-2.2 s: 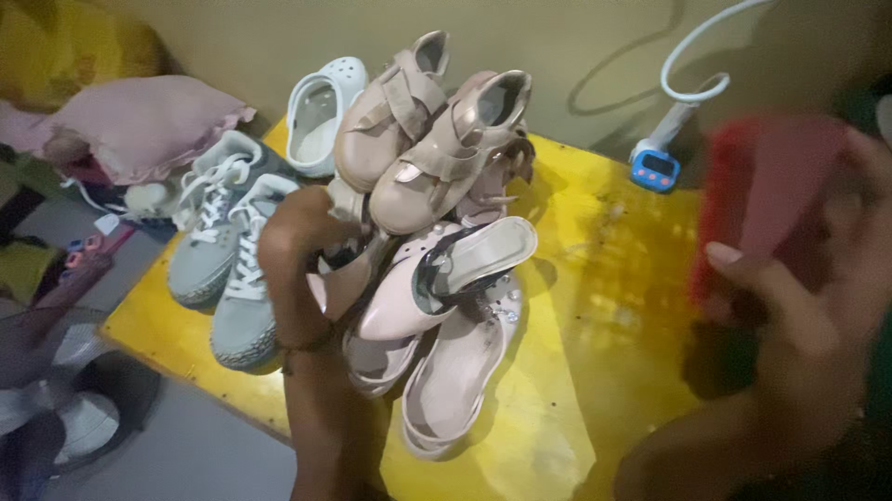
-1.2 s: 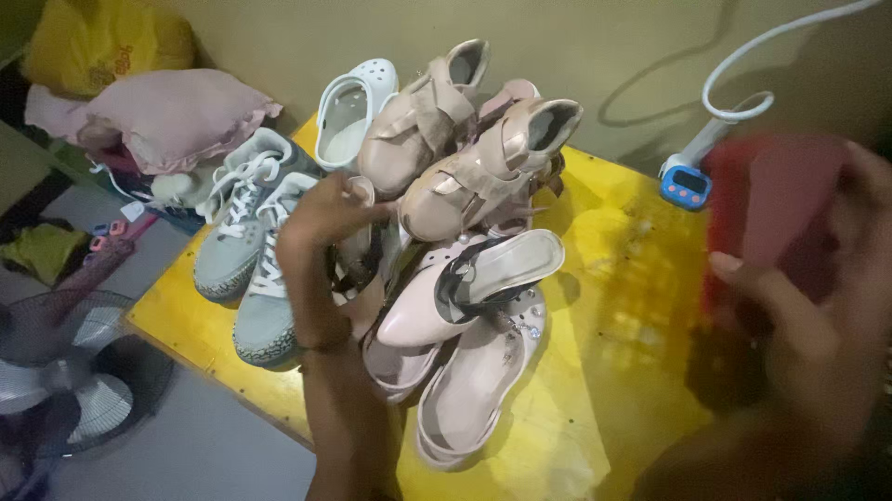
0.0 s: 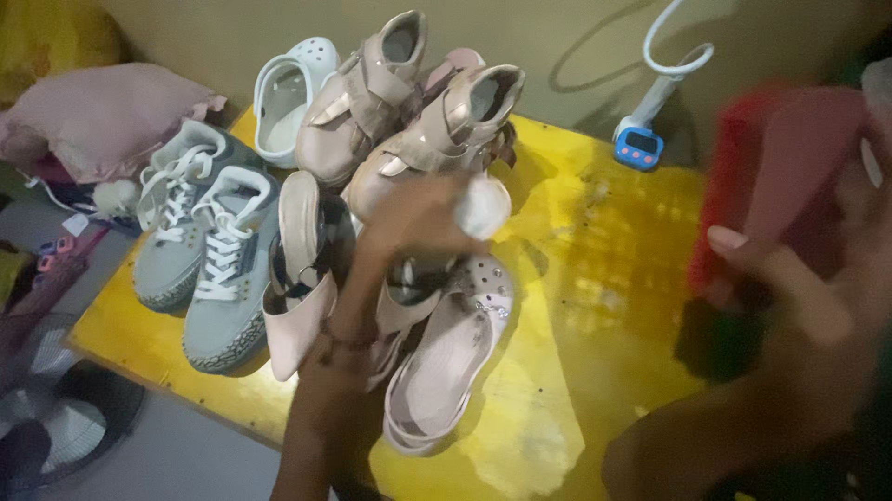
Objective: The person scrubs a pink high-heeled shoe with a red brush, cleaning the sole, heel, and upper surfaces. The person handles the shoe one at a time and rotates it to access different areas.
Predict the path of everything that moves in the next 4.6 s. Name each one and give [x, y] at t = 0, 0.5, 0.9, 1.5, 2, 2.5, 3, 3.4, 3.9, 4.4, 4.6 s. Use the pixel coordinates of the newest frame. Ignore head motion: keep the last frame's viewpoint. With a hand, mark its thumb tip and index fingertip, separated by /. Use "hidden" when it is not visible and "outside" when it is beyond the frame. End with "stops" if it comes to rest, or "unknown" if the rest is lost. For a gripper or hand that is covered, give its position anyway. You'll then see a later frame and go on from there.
red scrub brush: [780, 192] [723, 187] [662, 196] [640, 175] [641, 189] [853, 176] [884, 183] [805, 173] [863, 186] [835, 185] [874, 184]
pink pointed high-heeled shoe with black strap: [425, 271] [445, 155] [475, 241] [493, 216] [539, 229] [674, 209] [672, 237] [667, 203] [657, 235] [677, 221] [648, 240]
left hand: [479, 244]/[461, 178] [505, 53]/[483, 6] [558, 217]/[540, 161] [566, 171]/[560, 108] [590, 156]/[600, 113] [757, 66]/[749, 19] [748, 156]/[750, 119] [758, 89]/[751, 24] [758, 157]/[752, 95] [765, 110]/[763, 61] [739, 147]/[744, 115]
right hand: [727, 255]/[850, 128] [689, 232]/[790, 100] [637, 240]/[709, 127] [619, 220]/[689, 117] [615, 230]/[696, 133] [885, 171]/outside [842, 197]/outside [765, 194]/outside [829, 197]/outside [797, 214]/outside [850, 176]/outside

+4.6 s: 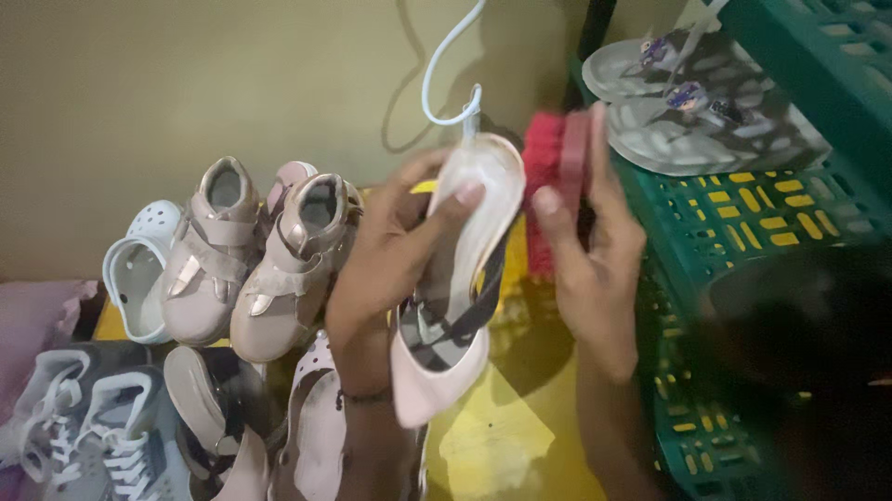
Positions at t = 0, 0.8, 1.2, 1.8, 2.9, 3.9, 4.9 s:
red scrub brush: [560, 188] [544, 178] [544, 203] [544, 201] [543, 200] [599, 165] [588, 192]
pink pointed high-heeled shoe with black strap: [453, 283] [445, 244] [455, 245] [451, 236] [406, 186] [480, 221] [495, 258]
left hand: [471, 195]/[472, 162] [424, 157]/[434, 142] [441, 160]/[458, 147] [454, 156]/[445, 138] [302, 155]/[323, 129] [494, 227]/[485, 181] [506, 214]/[491, 165]
right hand: [540, 191]/[592, 111] [526, 183]/[584, 99] [583, 157]/[533, 120] [585, 156]/[540, 116] [502, 249]/[550, 123] [561, 163]/[598, 112] [576, 208]/[631, 122]

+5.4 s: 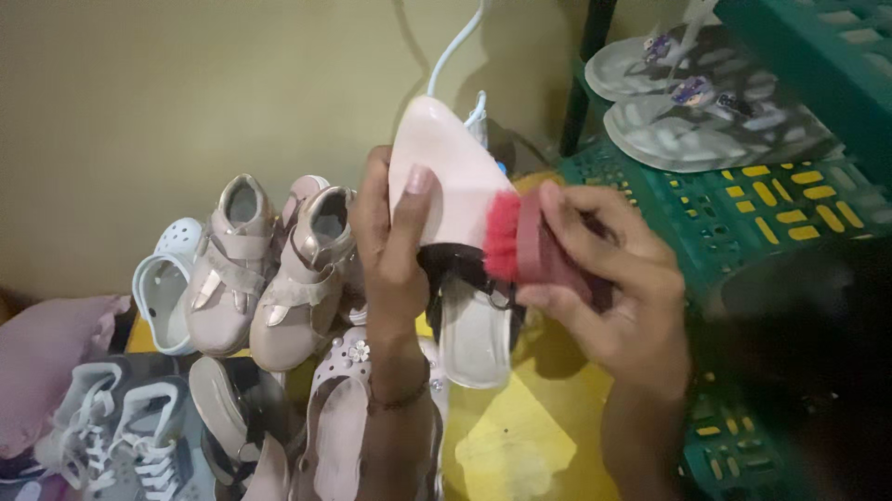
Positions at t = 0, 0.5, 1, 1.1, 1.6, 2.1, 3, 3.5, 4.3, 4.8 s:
red scrub brush: [537, 246] [560, 202] [514, 226] [524, 196] [596, 194] [567, 140] [430, 118] [465, 170] [503, 196] [458, 248]
pink pointed high-heeled shoe with black strap: [457, 239] [479, 243] [470, 235] [467, 241] [508, 268] [527, 264] [498, 214] [552, 195] [557, 206] [529, 264]
left hand: [435, 178]/[443, 171] [471, 181]/[462, 165] [455, 176]/[447, 166] [453, 195]/[441, 179] [488, 216]/[489, 205] [494, 182]/[513, 146] [429, 159]/[437, 144] [513, 172]/[437, 119] [532, 239]/[508, 152] [475, 300]/[451, 202]
right hand: [526, 297]/[552, 197] [538, 229]/[580, 147] [481, 264]/[529, 181] [505, 222]/[559, 142] [592, 209]/[634, 132] [588, 160]/[544, 143] [493, 212]/[524, 155] [554, 165]/[580, 119] [556, 178]/[583, 125] [517, 230]/[526, 169]

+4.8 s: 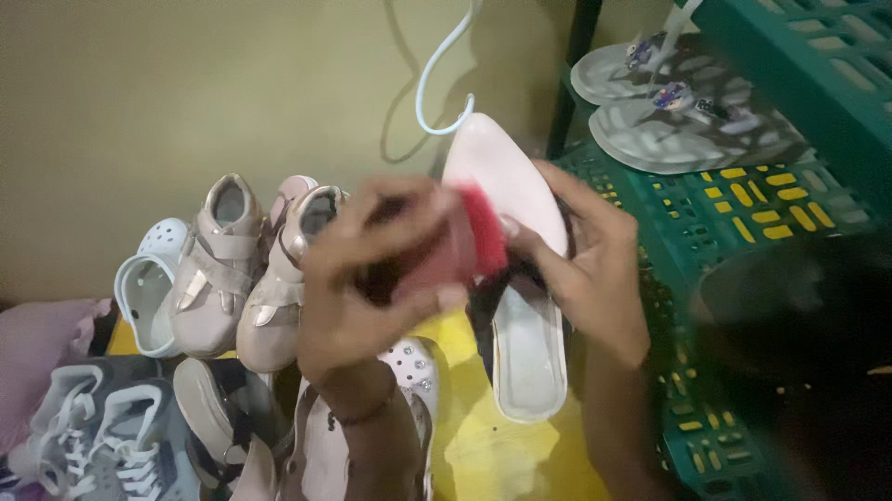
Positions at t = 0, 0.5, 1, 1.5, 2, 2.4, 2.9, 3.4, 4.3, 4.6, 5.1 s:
red scrub brush: [446, 248] [438, 246] [436, 218] [427, 192] [457, 263] [463, 231] [450, 201] [446, 226] [484, 234] [463, 215] [534, 244]
pink pointed high-heeled shoe with black strap: [516, 264] [511, 255] [516, 254] [513, 251] [520, 271] [525, 264] [534, 272] [549, 270] [545, 241] [537, 232] [551, 194]
left hand: [462, 299]/[439, 202] [451, 291]/[433, 201] [467, 262]/[426, 172] [457, 212]/[410, 133] [476, 304]/[450, 212] [496, 271]/[459, 181] [484, 240]/[449, 166] [462, 245]/[433, 169] [510, 279]/[482, 187] [487, 206]/[449, 135] [534, 245]/[526, 167]
right hand: [504, 231]/[513, 170] [499, 232]/[514, 168] [504, 234]/[531, 163] [520, 237]/[544, 171] [524, 253]/[535, 178] [528, 241]/[549, 184] [525, 241]/[553, 177] [555, 234]/[580, 176] [549, 215]/[563, 161] [543, 195]/[572, 153] [563, 191]/[602, 132]

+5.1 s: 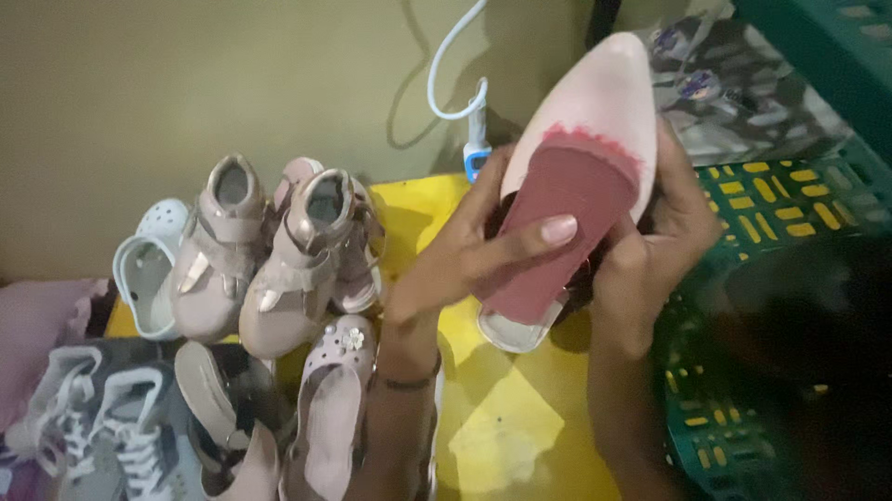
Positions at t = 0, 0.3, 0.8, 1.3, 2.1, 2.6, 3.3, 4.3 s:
red scrub brush: [560, 225] [535, 216] [505, 171] [563, 170] [592, 146] [631, 128] [589, 155] [517, 221]
pink pointed high-heeled shoe with black strap: [578, 174] [529, 185] [472, 156] [477, 171] [485, 182] [516, 171] [478, 174] [442, 200]
left hand: [564, 226]/[552, 145] [536, 191]/[530, 143] [498, 144]/[470, 125] [429, 120]/[447, 127] [474, 147]/[450, 123] [531, 193]/[434, 104] [484, 191]/[424, 77] [438, 135]/[428, 119]
right hand: [592, 171]/[637, 110] [578, 171]/[611, 102] [482, 245]/[520, 154] [568, 201]/[596, 118] [539, 185]/[619, 98] [559, 181]/[657, 86] [528, 199]/[626, 112] [492, 288]/[553, 160]

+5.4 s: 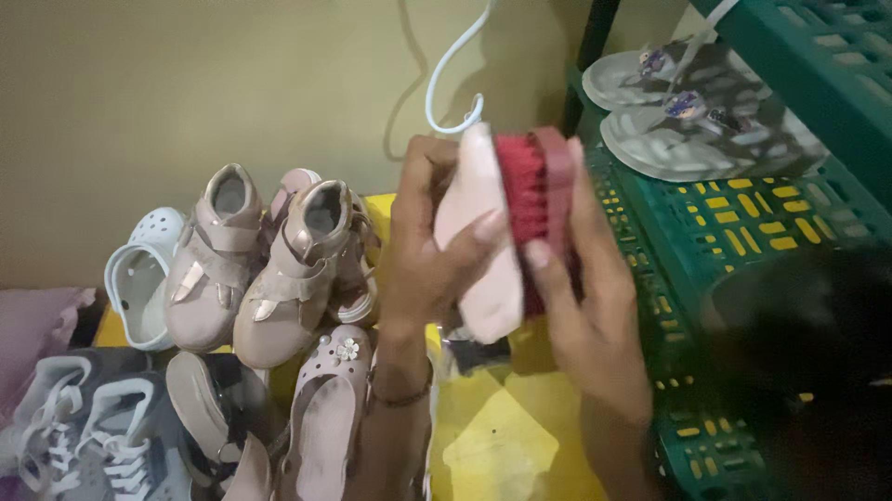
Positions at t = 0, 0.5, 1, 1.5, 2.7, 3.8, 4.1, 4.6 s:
red scrub brush: [537, 209] [585, 169] [496, 253] [501, 240] [537, 251] [538, 252] [530, 212] [510, 183]
pink pointed high-heeled shoe with black strap: [478, 244] [529, 224] [444, 206] [459, 210] [477, 233] [483, 254] [481, 217] [456, 218]
left hand: [510, 213]/[481, 153] [600, 280]/[486, 150] [451, 181]/[434, 139] [461, 188]/[456, 143] [521, 208]/[474, 149] [543, 256]/[479, 184] [529, 203]/[471, 146] [493, 206]/[462, 143]
right hand: [534, 246]/[577, 159] [578, 211]/[611, 140] [506, 290]/[525, 193] [502, 276]/[528, 187] [563, 234]/[554, 167] [568, 255]/[559, 166] [558, 225]/[555, 130] [512, 233]/[536, 136]

